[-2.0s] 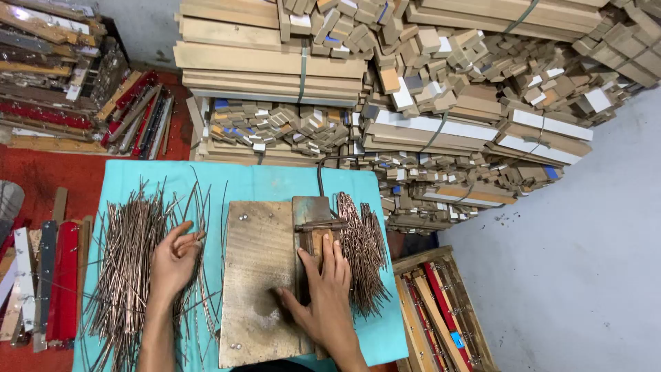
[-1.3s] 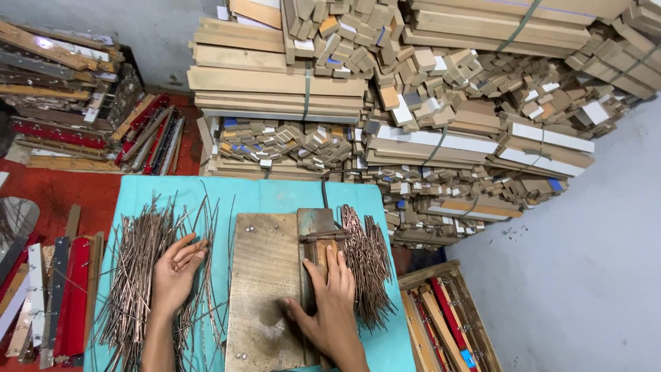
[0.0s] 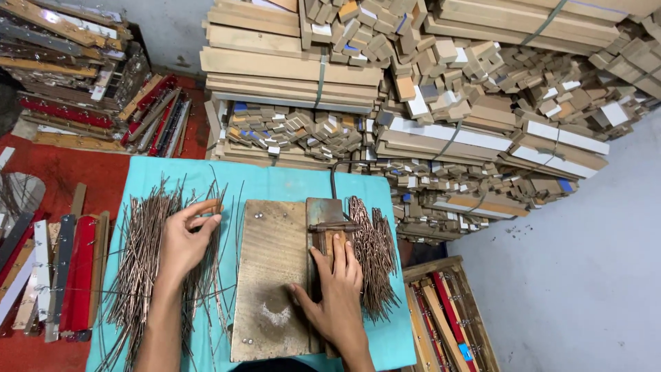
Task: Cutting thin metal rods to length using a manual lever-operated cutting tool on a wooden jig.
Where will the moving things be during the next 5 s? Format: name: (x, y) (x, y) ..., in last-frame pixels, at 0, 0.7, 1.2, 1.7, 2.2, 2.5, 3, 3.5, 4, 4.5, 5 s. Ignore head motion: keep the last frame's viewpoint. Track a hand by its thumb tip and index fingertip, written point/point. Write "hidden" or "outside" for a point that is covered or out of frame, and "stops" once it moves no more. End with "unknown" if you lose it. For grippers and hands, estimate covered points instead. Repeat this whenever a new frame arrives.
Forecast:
small bunch of thin copper rods: hidden hidden (219, 226) (233, 207) (255, 214) (193, 190) (202, 206) (205, 207) (214, 209) stops
left hand: (219, 217)/(219, 201) (216, 224)/(198, 192) (220, 228)/(215, 200) (227, 202)/(221, 190) (260, 212)/(254, 197) (198, 193)/(188, 170) (207, 203)/(197, 188) (208, 203)/(205, 196) (214, 202)/(214, 201) (215, 203)/(214, 199) (222, 209)/(216, 190)

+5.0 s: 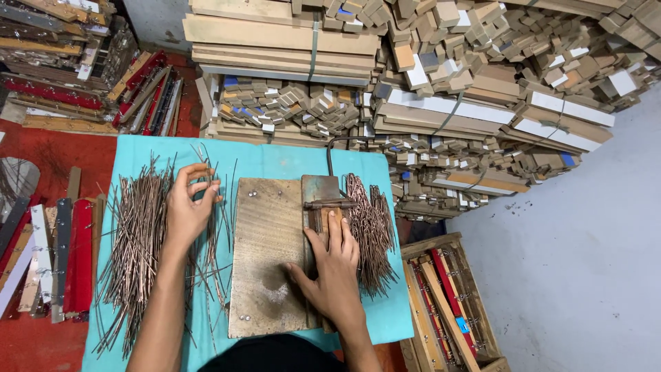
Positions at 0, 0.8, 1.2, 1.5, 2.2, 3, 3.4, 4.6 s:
small bunch of thin copper rods: (211, 188) (213, 190) (216, 197) (214, 179) (267, 175) (315, 142) (317, 154) (334, 187)
left hand: (214, 187)/(207, 168) (221, 202)/(180, 158) (221, 199)/(224, 178) (215, 176)/(217, 155) (270, 182)/(276, 161) (317, 150)/(315, 123) (318, 162)/(317, 142) (333, 194)/(329, 172)
right hand: (289, 263)/(305, 230) (290, 263)/(306, 230) (289, 262)/(305, 231) (289, 262)/(304, 229) (288, 262)/(305, 228) (290, 263)/(308, 228) (321, 244)/(329, 234) (361, 195)/(361, 187)

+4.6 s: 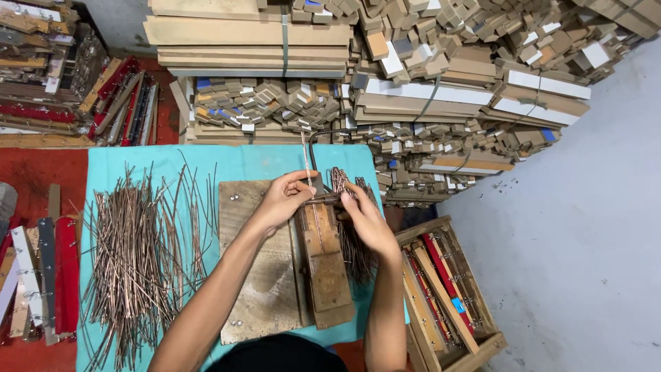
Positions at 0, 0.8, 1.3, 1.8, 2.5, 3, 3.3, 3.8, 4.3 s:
bent metal lever handle: (311, 146) (315, 131) (314, 125) (316, 120) (327, 89) (393, 206) (375, 281) (388, 242) (347, 146)
left hand: (316, 193)/(311, 171) (317, 193)/(316, 171) (316, 194)/(316, 172) (298, 155)/(300, 147) (297, 162)/(297, 148) (295, 162)/(300, 151) (294, 162)/(300, 152) stops
right hand: (343, 192)/(344, 183) (334, 150)/(332, 158) (311, 163)/(312, 164) (314, 163)/(312, 161) (305, 132)/(316, 125) (344, 190)/(361, 167) (355, 273)/(365, 269) (362, 204)/(381, 200) (345, 169)/(323, 165)

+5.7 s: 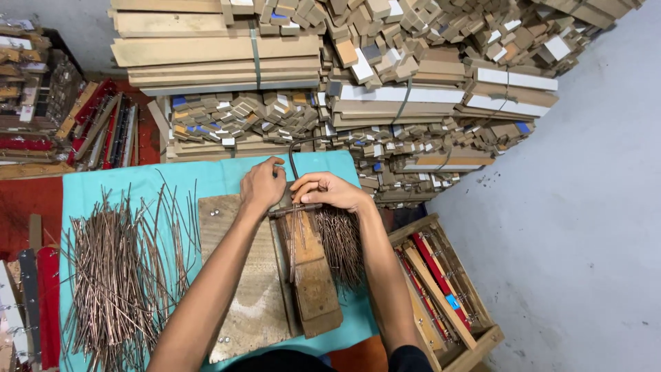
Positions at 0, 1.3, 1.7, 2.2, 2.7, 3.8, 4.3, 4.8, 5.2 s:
small bunch of thin copper rods: (295, 236) (373, 166) (354, 202) (351, 206) (346, 204) (347, 204) (346, 205) (344, 205) hidden
right hand: (300, 202)/(289, 190) (391, 151)/(398, 146) (354, 184)/(357, 170) (348, 185)/(352, 180) (344, 191)/(344, 180) (342, 192)/(343, 184) (340, 194)/(342, 187) (344, 194)/(344, 187) (372, 180)/(363, 175)

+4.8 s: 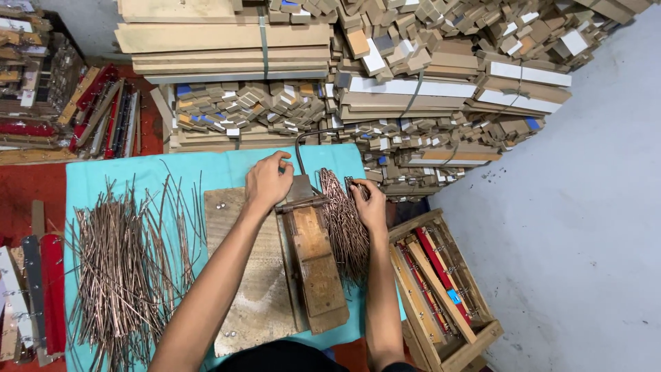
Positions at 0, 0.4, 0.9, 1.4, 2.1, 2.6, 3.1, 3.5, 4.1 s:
left hand: (289, 166)/(291, 161) (290, 166)/(292, 160) (285, 165)/(289, 152) (188, 216)/(158, 202) (182, 221)/(140, 196) (183, 223)/(157, 202) (195, 222)/(190, 199) (181, 226)/(160, 199) (188, 225)/(154, 203)
right hand: (352, 189)/(352, 182) (380, 175)/(371, 170) (385, 178)/(374, 176) (303, 253)/(316, 215) (262, 277)/(270, 240) (260, 277)/(268, 238) (262, 279)/(268, 240) stops

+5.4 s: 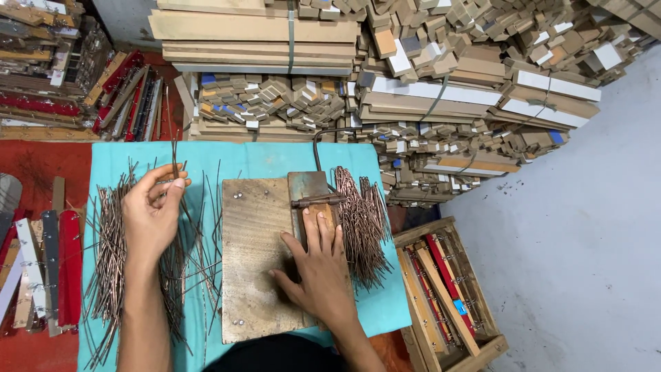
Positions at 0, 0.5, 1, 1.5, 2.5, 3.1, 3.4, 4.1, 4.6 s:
small bunch of thin copper rods: (175, 165) (155, 172) (144, 182) (134, 169) (224, 165) (276, 153) (292, 163) (300, 166) (310, 184)
left hand: (181, 182)/(178, 167) (158, 182)/(157, 166) (144, 181)/(156, 176) (144, 167)/(134, 150) (233, 175)/(229, 151) (275, 141)/(261, 115) (290, 151)/(276, 125) (307, 170)/(305, 147) (319, 187)/(316, 161)
right hand: (272, 272)/(282, 237) (273, 271)/(281, 237) (271, 271)/(282, 238) (272, 271)/(283, 238) (272, 269)/(282, 236) (312, 248)/(320, 227) (343, 236)/(349, 219) stops

